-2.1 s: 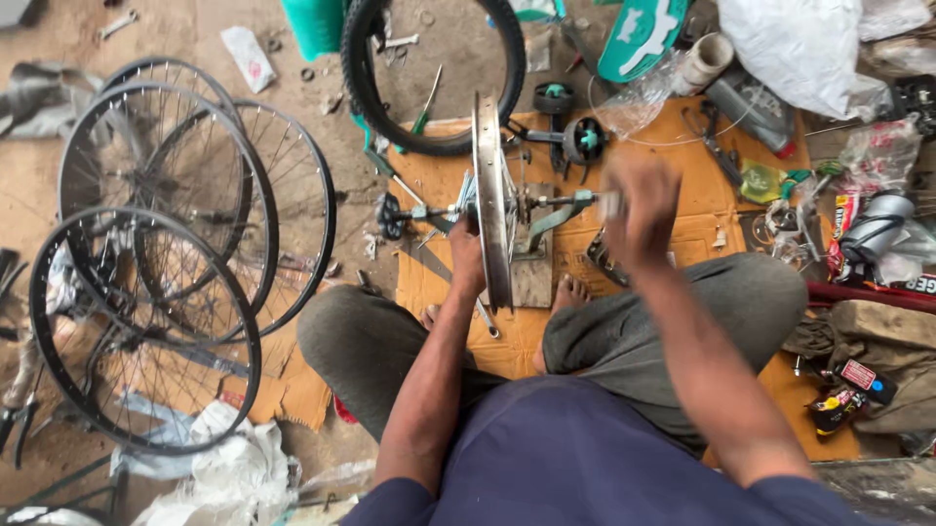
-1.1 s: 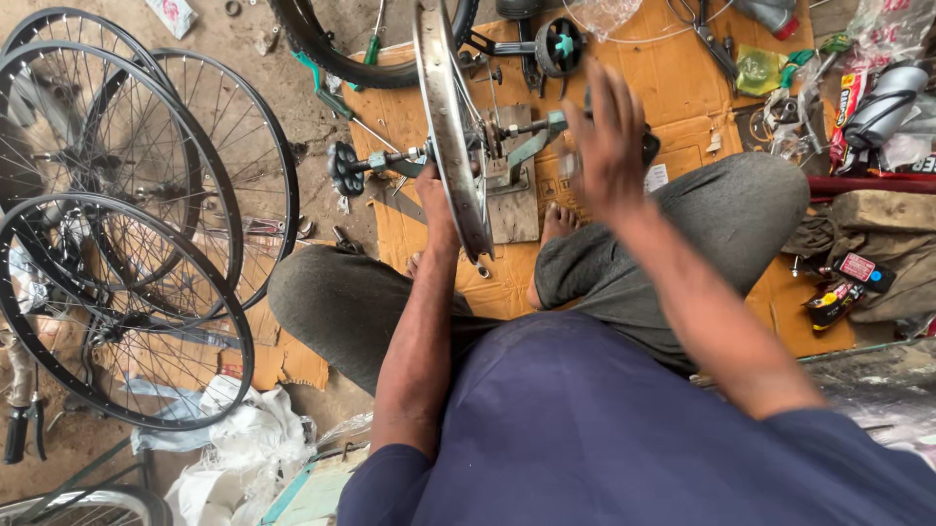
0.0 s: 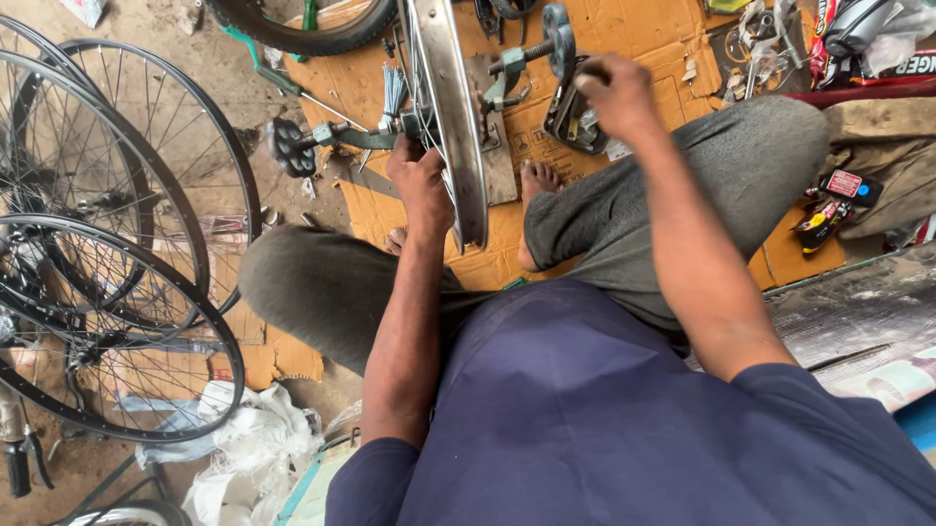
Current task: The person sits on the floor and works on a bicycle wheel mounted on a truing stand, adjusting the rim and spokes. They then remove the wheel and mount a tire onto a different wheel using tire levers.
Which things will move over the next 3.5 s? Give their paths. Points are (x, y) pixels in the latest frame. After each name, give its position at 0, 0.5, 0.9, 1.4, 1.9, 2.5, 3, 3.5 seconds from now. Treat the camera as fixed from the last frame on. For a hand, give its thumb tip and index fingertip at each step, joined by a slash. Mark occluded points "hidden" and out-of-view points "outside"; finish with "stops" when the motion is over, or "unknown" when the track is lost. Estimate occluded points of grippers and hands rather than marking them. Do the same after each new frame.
small silver spoked wheel: (443, 117) (353, 18) (379, 24) (361, 40) (305, 65) (589, 13) outside hidden
green truing stand with wooden base: (490, 134) (490, 134) (490, 134) (490, 134) (490, 134) (490, 134) (490, 134) (464, 143)
small black parts tray: (576, 114) (576, 114) (612, 58) (687, 80) (767, 229) stops
left hand: (440, 151)/(433, 136) (417, 70)/(401, 26) (441, 66)/(444, 51) (432, 82)/(404, 30) (386, 103)/(364, 69) (527, 1)/outside (478, 39)/(452, 28) (561, 93)/(519, 57)

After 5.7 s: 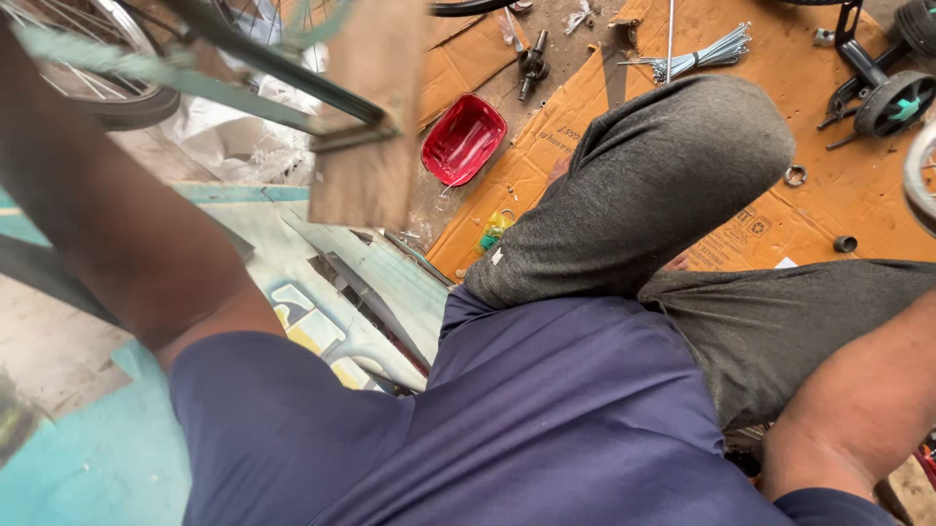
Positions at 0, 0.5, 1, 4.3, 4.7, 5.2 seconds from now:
small silver spoked wheel: hidden outside outside (793, 196) (763, 199) (758, 165)
black knobby tire: (471, 6) hidden hidden hidden (877, 231) (887, 241)

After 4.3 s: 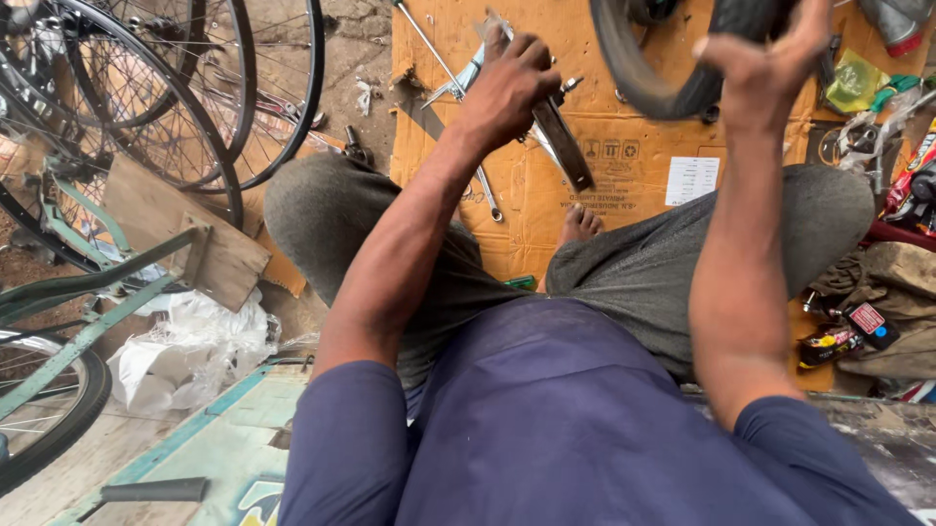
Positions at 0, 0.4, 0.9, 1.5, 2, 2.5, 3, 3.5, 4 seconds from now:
small silver spoked wheel: (544, 117) (545, 133) (517, 119) (578, 96) (560, 115) (583, 107) (553, 102) (572, 86) (558, 93)
black knobby tire: hidden (663, 104) (681, 113) (704, 138) (630, 131) (612, 101) (617, 86) (608, 83) (593, 89)
left hand: (544, 88)/(554, 87) (498, 82)/(507, 30) (505, 80)/(485, 75) (541, 77)/(523, 67) (536, 48)/(539, 61) (503, 66)/(514, 83) (454, 48)/(473, 78) (493, 33)/(474, 39) outside

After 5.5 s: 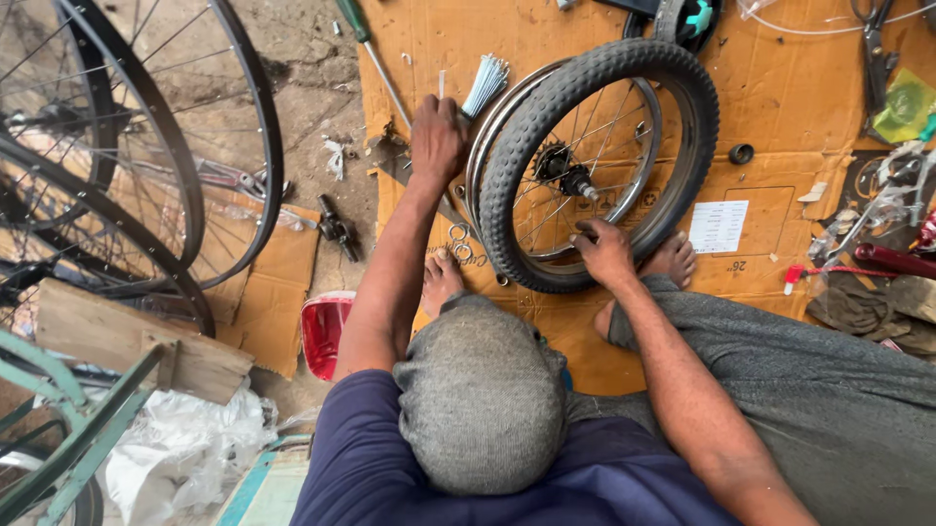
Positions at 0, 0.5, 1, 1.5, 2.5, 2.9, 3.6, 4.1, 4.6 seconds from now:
small silver spoked wheel: (560, 165) (562, 163) (707, 312) stops
black knobby tire: (597, 165) (601, 165) (771, 335) stops
bundle of light blue spokes: (481, 88) (425, 55) (561, 199) (802, 365) (809, 333) (827, 349) (812, 345) (758, 396) (770, 399)
left hand: (460, 115)/(453, 109) (438, 92)/(428, 94) (582, 109)/(590, 70) (766, 360)/(797, 351) (761, 372)/(752, 327) (760, 380)/(750, 329) (748, 355)/(719, 327) (699, 371)/(678, 322) (704, 280)/(732, 251)
right hand: (574, 236)/(580, 223) (574, 230)/(579, 218) (708, 210)/(698, 196) (860, 324)/(832, 294) outside outside (865, 288)/(856, 264) (688, 364)/(688, 284) (707, 324)/(704, 282)

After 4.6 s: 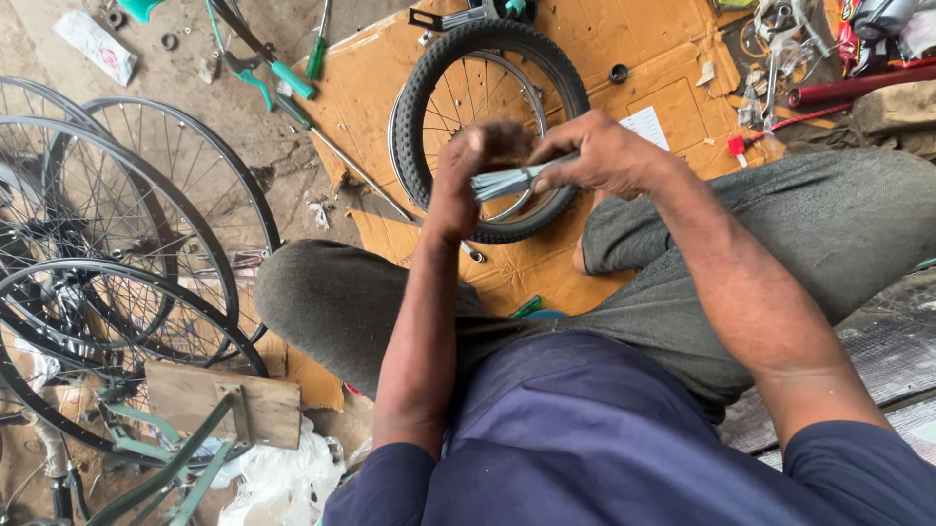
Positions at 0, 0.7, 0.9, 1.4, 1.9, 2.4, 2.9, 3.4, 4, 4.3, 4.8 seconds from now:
small silver spoked wheel: (468, 134) (468, 134) (468, 134) (436, 112) (431, 110) (421, 121) (403, 104) (398, 98) (408, 108) (421, 118) (432, 115)
black knobby tire: (491, 129) (491, 129) (491, 129) (435, 92) (427, 93) (416, 106) (400, 91) (392, 85) (403, 95) (416, 103) (428, 101)
bundle of light blue spokes: (512, 180) (710, 58) (707, 101) stops
left hand: (456, 134)/(499, 122) (275, 146)/(264, 139) (414, 164)/(368, 153) (413, 181)/(390, 171) (411, 187)/(395, 180) (415, 187)/(377, 178) (413, 196)/(395, 194) (401, 184)/(384, 179) (409, 185)/(389, 172) (412, 186)/(382, 175) (420, 201)/(406, 194)
right hand: (542, 189)/(534, 164) (659, 77)/(678, 63) (581, 106)/(599, 83) (545, 105)/(559, 91) (521, 92)/(541, 74) (548, 110)/(570, 110) (513, 103)/(528, 73) (521, 114)/(532, 85) (530, 106)/(525, 83) (535, 111)/(537, 91) (555, 119)/(575, 112)

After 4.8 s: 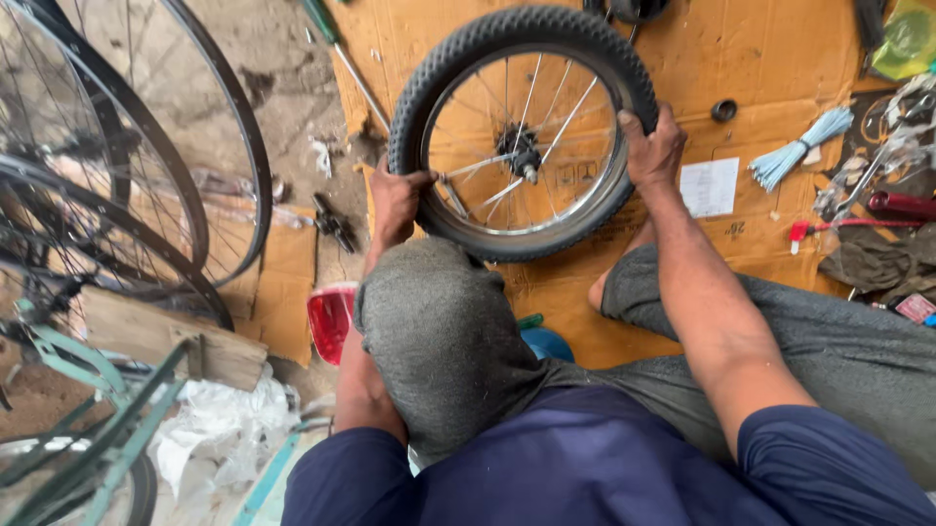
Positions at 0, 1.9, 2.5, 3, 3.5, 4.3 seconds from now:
small silver spoked wheel: (519, 149) (490, 114) (501, 128) (502, 112) stops
black knobby tire: (524, 133) (496, 90) (521, 108) (512, 103) stops
short green-handled screwdriver: hidden hidden (623, 1) (488, 129) (486, 129) (493, 126)
left hand: (432, 174)/(415, 157) (440, 124)/(419, 88) (442, 88)/(433, 52) (424, 93)/(405, 61) (418, 94)/(401, 56) (424, 86)/(420, 67)

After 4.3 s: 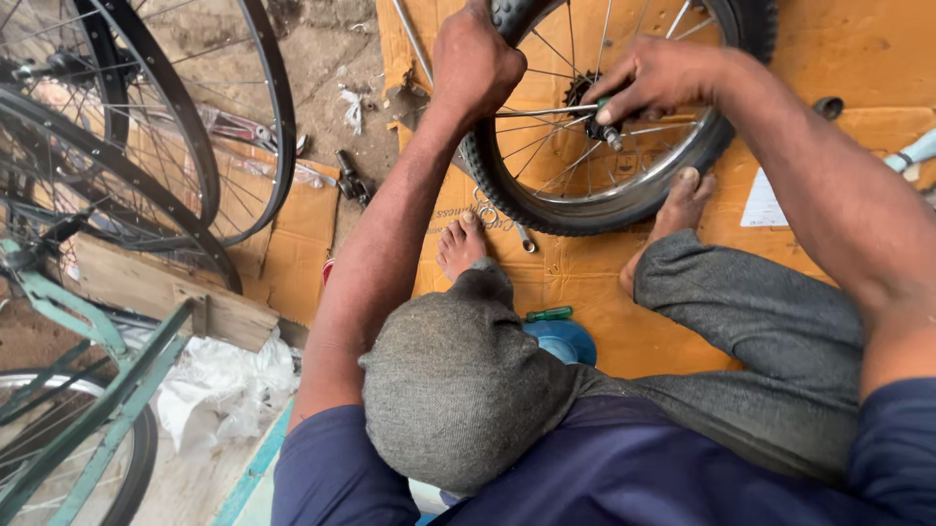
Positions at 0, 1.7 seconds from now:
short green-handled screwdriver: (573, 110) (637, 178)
right hand: (601, 117)/(588, 102) (661, 219)/(642, 175)

